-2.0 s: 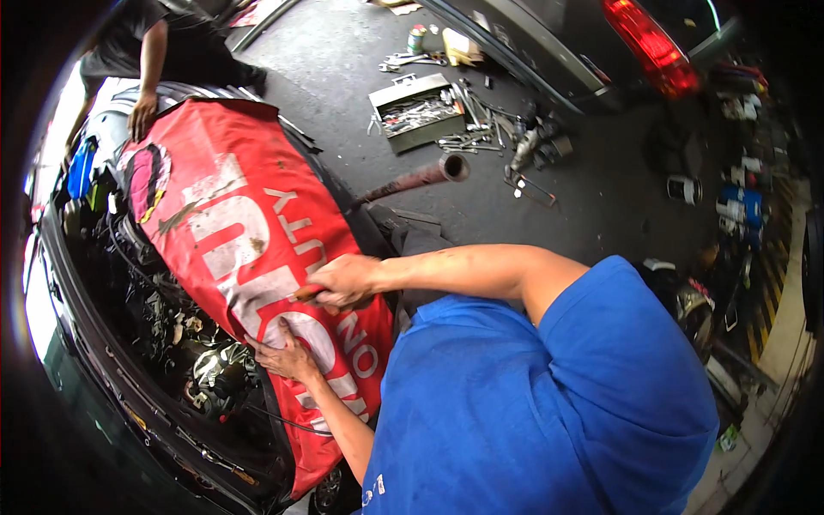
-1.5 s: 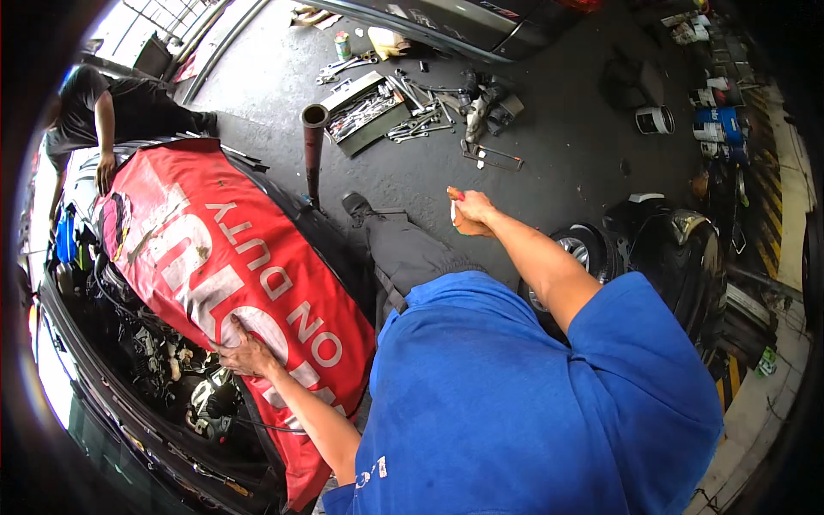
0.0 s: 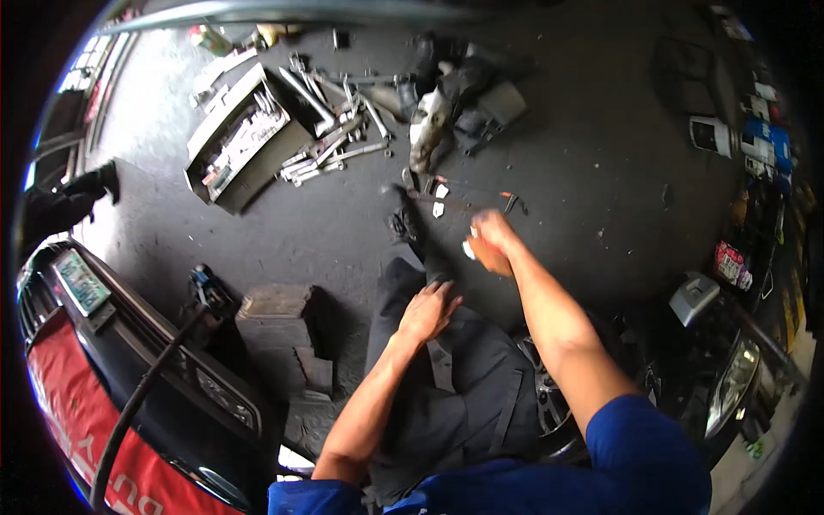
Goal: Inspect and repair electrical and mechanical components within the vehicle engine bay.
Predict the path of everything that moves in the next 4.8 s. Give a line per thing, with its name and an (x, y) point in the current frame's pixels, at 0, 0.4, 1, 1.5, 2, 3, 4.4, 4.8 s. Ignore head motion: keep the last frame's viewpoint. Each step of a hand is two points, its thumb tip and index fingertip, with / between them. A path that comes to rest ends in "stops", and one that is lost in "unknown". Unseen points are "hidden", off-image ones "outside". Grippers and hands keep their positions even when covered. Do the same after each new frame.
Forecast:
red, green and orange rag: (482, 250) (454, 135) (459, 164) (481, 246) (439, 476) outside hidden hidden
bent metal pipe: hidden hidden hidden (486, 224) (399, 456) outside hidden hidden
left hand: (460, 302)/(451, 285) (475, 269)/(469, 268) (460, 252)/(455, 253) (440, 292)/(435, 284) (392, 490)/(364, 465) outside unknown
right hand: (474, 221)/(475, 226) (456, 112)/(459, 113) (455, 130)/(467, 131) (484, 210)/(488, 211) (396, 465)/(388, 450) outside unknown

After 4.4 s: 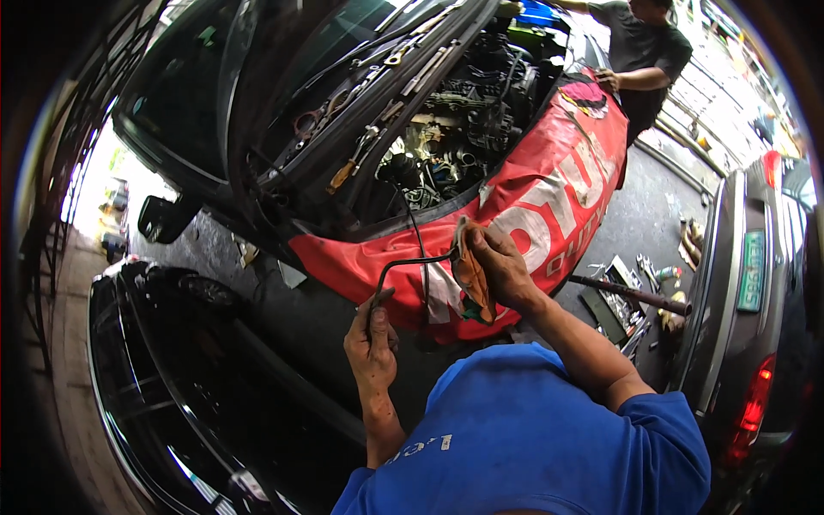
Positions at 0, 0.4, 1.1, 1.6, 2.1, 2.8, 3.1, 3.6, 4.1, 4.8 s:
red, green and orange rag: (472, 273) (499, 249) (515, 236) (505, 230) (481, 246) (492, 300) (502, 257) (566, 217) (561, 218) (540, 233)
bent metal pipe: (382, 277) (410, 241) (428, 242) (412, 246) (428, 277) (453, 195) (499, 190) (542, 163) (543, 171) (458, 222)
left hand: (379, 309)/(388, 291) (400, 276)/(408, 263) (429, 279)/(420, 269) (418, 272)/(407, 255) (441, 276)/(423, 249) (468, 190)/(441, 164) (455, 195)/(431, 164) (408, 250)/(413, 236) (445, 248)/(449, 237) (446, 238)/(436, 228)
right hand: (473, 236)/(454, 253) (504, 205)/(480, 219) (510, 193)/(487, 215) (512, 195)/(486, 210) (482, 181)/(458, 197) (474, 267)/(461, 261) (491, 231)/(483, 221) (558, 184)/(547, 184) (553, 185)/(541, 184) (517, 196)/(506, 203)

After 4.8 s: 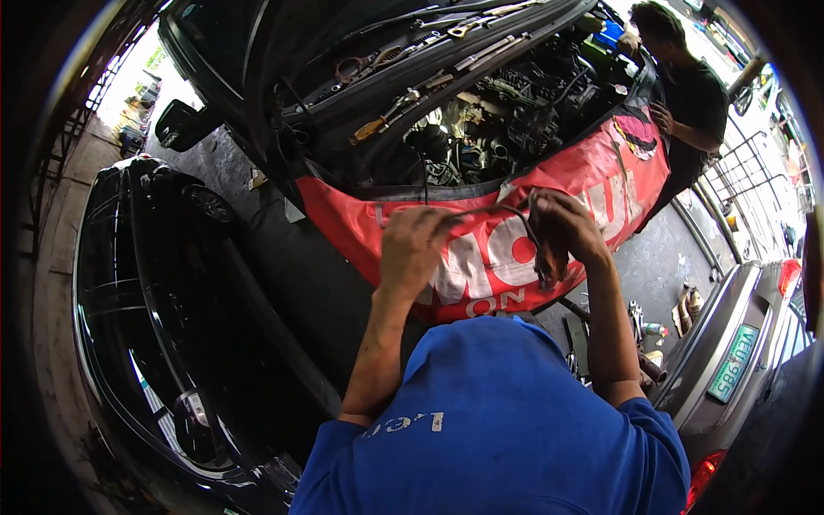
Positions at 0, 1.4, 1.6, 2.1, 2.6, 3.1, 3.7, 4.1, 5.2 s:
red, green and orange rag: (547, 251) (513, 262) (500, 262) (495, 274) (501, 283) (501, 281) (579, 197) (575, 201) (576, 212)
bent metal pipe: (470, 212) (421, 208) (406, 220) (401, 226) (408, 234) (408, 232) (395, 232) (394, 235) (437, 248)
left hand: (453, 224)/(446, 212) (414, 221)/(405, 215) (410, 222)/(402, 216) (401, 229)/(393, 222) (410, 237)/(402, 226) (406, 235)/(400, 227) (397, 239)/(390, 232) (398, 242)/(390, 234) (437, 254)/(435, 238)
right hand: (538, 207)/(524, 209) (511, 225)/(508, 232) (500, 233)/(502, 235) (495, 233)/(491, 239) (485, 252)/(490, 259) (483, 252)/(493, 258) (574, 186)/(581, 175) (551, 206)/(573, 182) (501, 232)/(488, 227)

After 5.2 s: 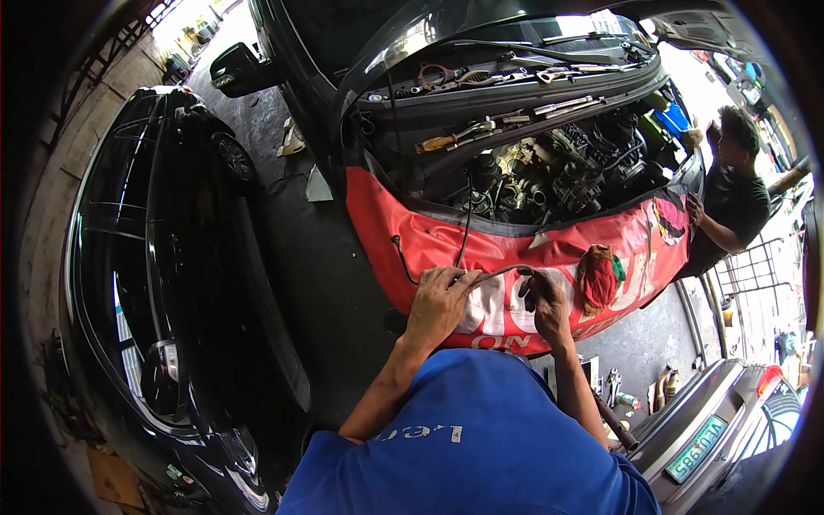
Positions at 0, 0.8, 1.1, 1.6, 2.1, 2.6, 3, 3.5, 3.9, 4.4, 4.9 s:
bent metal pipe: (474, 279) (477, 274) (477, 274) (473, 275) (474, 271) (501, 288) (567, 273) (648, 243) (663, 161) stops
left hand: (473, 286)/(477, 270) (465, 279)/(468, 263) (462, 279)/(468, 265) (458, 277)/(464, 265) (457, 276)/(464, 261) (482, 289)/(506, 274) (508, 264)/(519, 239) (550, 249)/(557, 230) (586, 155)/(587, 142) (594, 74)/(586, 62) (603, 64)/(594, 58)
right hand: (534, 281)/(524, 273) (543, 281)/(535, 276) (543, 282)/(533, 277) (540, 286)/(528, 280) (536, 287)/(525, 283) (501, 306)/(507, 291) (570, 286)/(575, 274) (652, 238)/(648, 230) (669, 158)/(666, 151) (666, 164)/(661, 154) (664, 164)/(659, 153)

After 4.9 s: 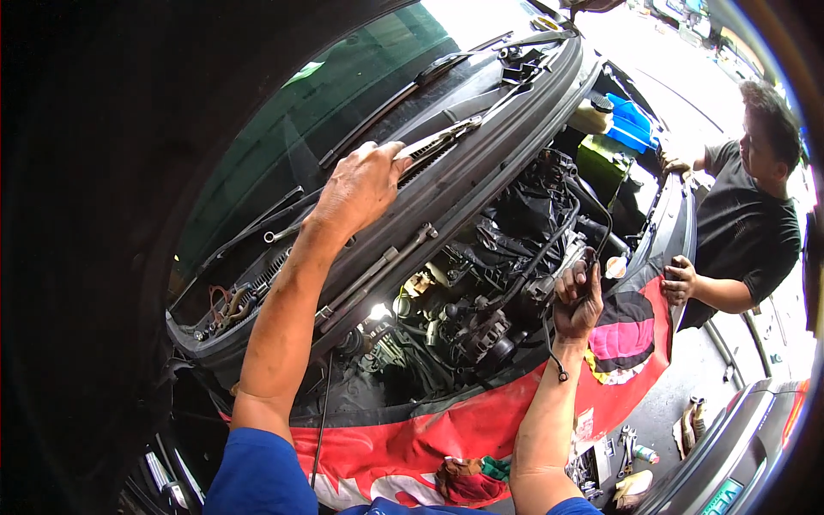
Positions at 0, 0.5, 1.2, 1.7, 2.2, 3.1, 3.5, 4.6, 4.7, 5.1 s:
bent metal pipe: (592, 264) (591, 260) (589, 261) (586, 264) (591, 261) (585, 260) (585, 261) (587, 263) (583, 261) (571, 310)
silver locking pliers: (435, 142) (400, 127) (408, 159) (433, 146) (425, 146) (413, 147) stops
small dark banjo bolt: hidden hidden hidden hidden hidden hidden hidden (502, 44) (500, 85) (329, 456)
left hand: (405, 160)/(397, 149) (358, 160)/(356, 137) (364, 194)/(364, 170) (435, 157)/(428, 136) (506, 72)/(503, 65) (491, 80)/(479, 70) (525, 62)/(523, 53) (521, 58)/(508, 52) (519, 107)/(509, 99) (331, 451)/(333, 443)
right hand: (600, 267)/(588, 249) (599, 268)/(588, 247) (598, 267)/(589, 249) (594, 267)/(585, 250) (596, 270)/(585, 251) (591, 269)/(580, 250) (592, 270)/(579, 251) (594, 268)/(582, 255) (593, 266)/(583, 259) (577, 311)/(571, 299)

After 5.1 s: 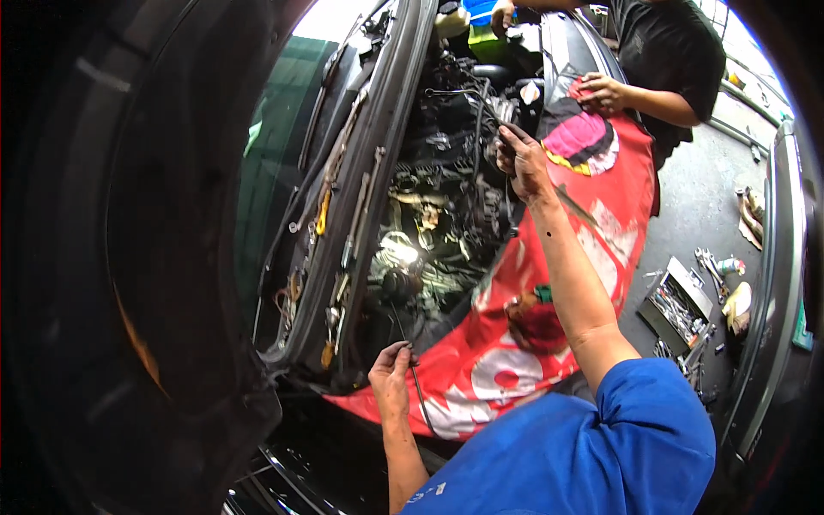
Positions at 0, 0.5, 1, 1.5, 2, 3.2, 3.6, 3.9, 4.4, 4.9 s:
red, green and orange rag: (536, 318) (536, 318) (536, 318) (536, 318) (536, 318) (536, 318) (536, 318) (536, 318) (496, 375) (501, 374)
bent metal pipe: (502, 133) (549, 299) (535, 339) (523, 340) (521, 339) (524, 328) (452, 374) (423, 370) (423, 374) (429, 376)
small dark banjo bolt: (408, 354) (422, 396) (422, 419) (429, 423) (441, 412) (441, 404) (438, 349) (405, 328) (441, 341) (462, 347)
left hand: (406, 347)/(407, 342) (414, 393)/(417, 385) (414, 427)/(422, 413) (430, 430)/(426, 417) (446, 419)/(440, 407) (441, 405)/(444, 397) (436, 353)/(452, 345) (411, 333)/(421, 336) (447, 347)/(442, 335) (465, 355)/(458, 344)
right hand: (505, 130)/(497, 127) (552, 289)/(548, 276) (539, 331)/(537, 314) (526, 335)/(521, 317) (525, 334)/(517, 316) (525, 316)/(522, 303) (445, 370)/(441, 343) (483, 355)/(481, 329) (516, 386)/(505, 378) (512, 390)/(508, 379)

